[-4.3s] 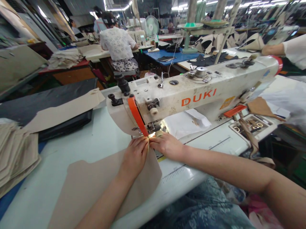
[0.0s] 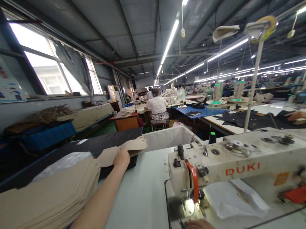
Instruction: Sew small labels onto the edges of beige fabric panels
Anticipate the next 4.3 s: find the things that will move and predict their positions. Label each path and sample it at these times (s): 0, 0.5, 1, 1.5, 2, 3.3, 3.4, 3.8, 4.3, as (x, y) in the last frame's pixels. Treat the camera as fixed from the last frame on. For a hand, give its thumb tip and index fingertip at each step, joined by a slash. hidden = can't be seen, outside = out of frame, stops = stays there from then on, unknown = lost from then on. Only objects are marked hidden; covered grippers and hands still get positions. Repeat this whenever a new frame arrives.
beige fabric panel: (43, 194) (43, 194) (43, 194) (3, 216) outside outside outside outside outside
left hand: (123, 153)/(123, 152) (127, 157)/(125, 157) (105, 180)/(103, 164) (41, 208)/(46, 207) outside unknown

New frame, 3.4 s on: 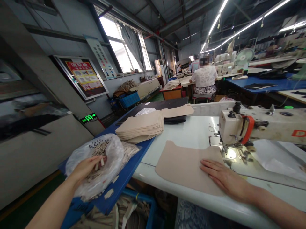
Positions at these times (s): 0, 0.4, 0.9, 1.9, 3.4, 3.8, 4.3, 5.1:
beige fabric panel: (189, 165) (188, 166) (186, 156) (197, 150) (189, 151) (190, 151) (185, 155) (183, 158)
small beige label strip: (102, 162) (103, 155) (199, 162) hidden hidden hidden hidden (220, 158)
small metal ring: hidden hidden hidden hidden hidden (289, 155) (263, 161) (228, 158)
left hand: (101, 156)/(104, 161) (100, 154)/(105, 151) (198, 163)/(192, 160) (223, 156)/(216, 154) (221, 157)/(217, 155) (221, 157)/(217, 156) (223, 158)/(219, 157) (222, 159)/(220, 159)
right hand: (209, 177)/(199, 168) (210, 177)/(199, 168) (205, 169)/(200, 160) (284, 167)/(273, 161) (292, 159)/(285, 162) (294, 159)/(285, 158) (266, 163)/(264, 161) (229, 160)/(226, 158)

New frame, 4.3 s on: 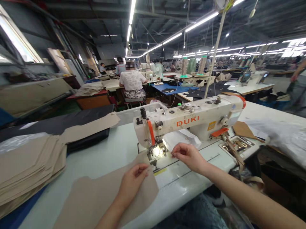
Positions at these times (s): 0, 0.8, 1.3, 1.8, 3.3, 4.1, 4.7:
beige fabric panel: (105, 196) (101, 203) stops
small metal ring: (173, 155) (153, 166) (150, 167) (149, 167) (151, 170) stops
left hand: (148, 169)/(148, 167) (148, 171)/(147, 171) (148, 170)/(147, 170) (147, 169)/(143, 168) (148, 173)/(147, 174) (149, 170)/(148, 170) (148, 171)/(148, 171)
right hand: (174, 155)/(173, 155) (153, 169)/(151, 167) (152, 169)/(150, 167) (148, 170)/(149, 168) (151, 171)/(152, 173) (150, 170)/(152, 171) (152, 169)/(154, 170)

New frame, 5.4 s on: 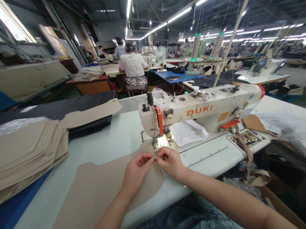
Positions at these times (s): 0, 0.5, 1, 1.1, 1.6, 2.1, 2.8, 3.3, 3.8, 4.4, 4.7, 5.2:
beige fabric panel: (106, 188) (106, 188) (106, 188) (106, 188) (108, 194) (108, 202) (110, 200) (109, 198) (109, 196) (109, 195) stops
left hand: (155, 159)/(152, 158) (153, 160)/(152, 159) (155, 161)/(154, 160) (156, 161)/(155, 161) (152, 160)/(149, 146) (153, 158)/(153, 156) (153, 156)/(155, 160) (153, 156)/(155, 158) stops
right hand: (156, 159)/(158, 160) (154, 159)/(155, 157) (154, 160)/(157, 160) (155, 161)/(159, 160) (159, 158)/(160, 158) (156, 156)/(156, 159) (158, 152)/(158, 157) (165, 173)/(162, 171) (158, 168)/(157, 164) (158, 168)/(158, 165) (158, 168)/(158, 168) (157, 169)/(158, 168)

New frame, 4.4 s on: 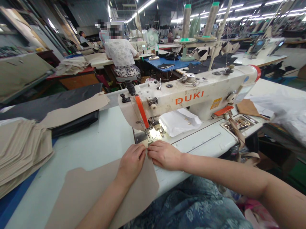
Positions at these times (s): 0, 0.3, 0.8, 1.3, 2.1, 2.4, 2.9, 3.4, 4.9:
beige fabric panel: (98, 193) (98, 192) (99, 191) (100, 190) (99, 193) (105, 178) (108, 169) (110, 162) (106, 172)
small beige label strip: (146, 149) (146, 149) (147, 149) (147, 149) (146, 147) (148, 140) (148, 136) (147, 136) (148, 138)
left hand: (144, 149)/(147, 150) (144, 149)/(147, 151) (146, 149)/(148, 150) (146, 149)/(148, 150) (145, 150)/(148, 149) (147, 142)/(150, 141) (146, 138)/(149, 137) (145, 138)/(148, 136) (145, 143)/(149, 138)
right hand: (150, 161)/(150, 158) (149, 161)/(151, 160) (149, 161)/(151, 160) (149, 161)/(151, 161) (149, 157)/(149, 155) (150, 149)/(151, 147) (150, 143)/(151, 144) (148, 143)/(150, 143) (150, 149)/(150, 147)

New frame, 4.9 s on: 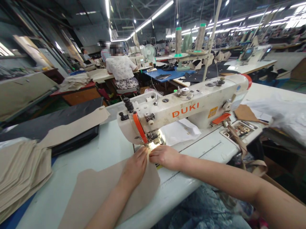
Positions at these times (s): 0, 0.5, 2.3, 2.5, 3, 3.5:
beige fabric panel: (106, 193) (107, 187) (10, 185) (47, 85) (73, 128) (73, 131)
left hand: (146, 157)/(149, 151) (145, 155)/(148, 149) outside/(2, 201) (32, 112)/(37, 100) (86, 131)/(78, 131) outside
right hand: (152, 163)/(151, 161) (150, 161)/(150, 160) (149, 179)/(143, 177) (150, 175)/(144, 174) unknown

